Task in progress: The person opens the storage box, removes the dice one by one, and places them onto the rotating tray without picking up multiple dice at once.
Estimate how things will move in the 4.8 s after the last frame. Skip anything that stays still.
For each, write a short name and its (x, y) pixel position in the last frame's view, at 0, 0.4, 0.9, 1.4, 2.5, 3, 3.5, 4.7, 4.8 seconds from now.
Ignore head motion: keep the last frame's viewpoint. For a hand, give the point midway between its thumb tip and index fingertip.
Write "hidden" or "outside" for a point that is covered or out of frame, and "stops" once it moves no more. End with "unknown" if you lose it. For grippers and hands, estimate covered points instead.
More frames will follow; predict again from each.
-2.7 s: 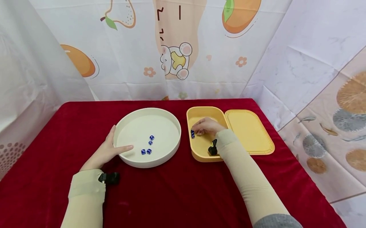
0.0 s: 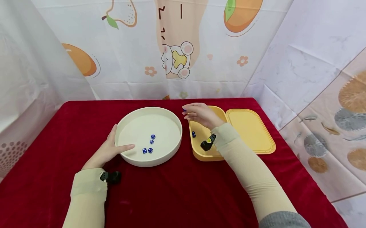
blue die: (185, 112) (172, 110) (158, 115) (155, 123) (153, 120) hidden hidden (155, 132) (155, 132)
right hand: (181, 108) (169, 108) (155, 112) (152, 120) (149, 118) (150, 122) (152, 125) (152, 131) (153, 130)

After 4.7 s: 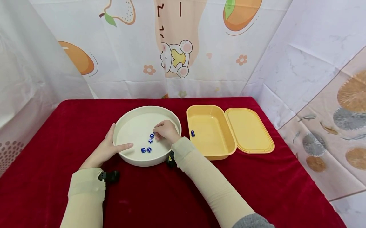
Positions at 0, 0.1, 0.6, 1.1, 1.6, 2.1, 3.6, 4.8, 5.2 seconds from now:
right hand: (151, 130) (151, 129) (151, 125) (153, 124) (158, 121) (172, 117) (191, 125) (190, 132) (191, 135)

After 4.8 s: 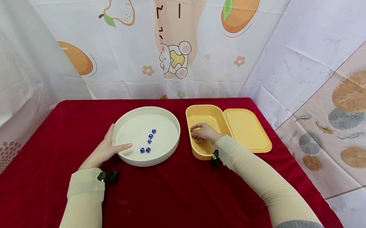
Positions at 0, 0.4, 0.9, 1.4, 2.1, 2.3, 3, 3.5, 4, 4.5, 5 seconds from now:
blue die: (192, 131) (192, 132) (192, 133) (192, 130) (190, 127) (191, 126) (187, 124) (179, 125) (168, 129) (163, 132) (162, 133)
right hand: (189, 132) (190, 135) (190, 136) (190, 132) (189, 126) (189, 126) (185, 126) (176, 128) (165, 131) (159, 136) (158, 137)

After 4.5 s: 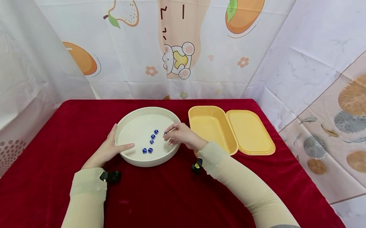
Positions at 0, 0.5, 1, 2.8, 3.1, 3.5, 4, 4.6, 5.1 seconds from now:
blue die: (165, 133) (164, 134) (162, 132) (160, 125) (161, 125) stops
right hand: (162, 136) (161, 138) (158, 135) (156, 125) (157, 126) (157, 125) (154, 123) (164, 116) (179, 113)

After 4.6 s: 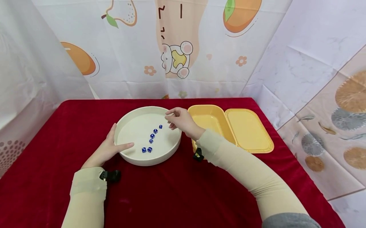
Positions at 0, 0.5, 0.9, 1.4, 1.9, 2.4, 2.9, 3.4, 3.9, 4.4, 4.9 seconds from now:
right hand: (163, 116) (178, 112) (188, 116) (192, 120) (193, 127) (192, 132) (193, 136) stops

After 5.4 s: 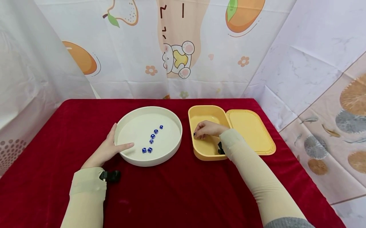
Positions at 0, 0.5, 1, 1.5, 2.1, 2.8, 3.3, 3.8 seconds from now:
blue die: (195, 134) (194, 133) (193, 128) (193, 118) (184, 111) (167, 118) (157, 130) (155, 138)
right hand: (194, 137) (194, 135) (193, 130) (191, 120) (181, 113) (165, 119) (154, 133) (153, 141)

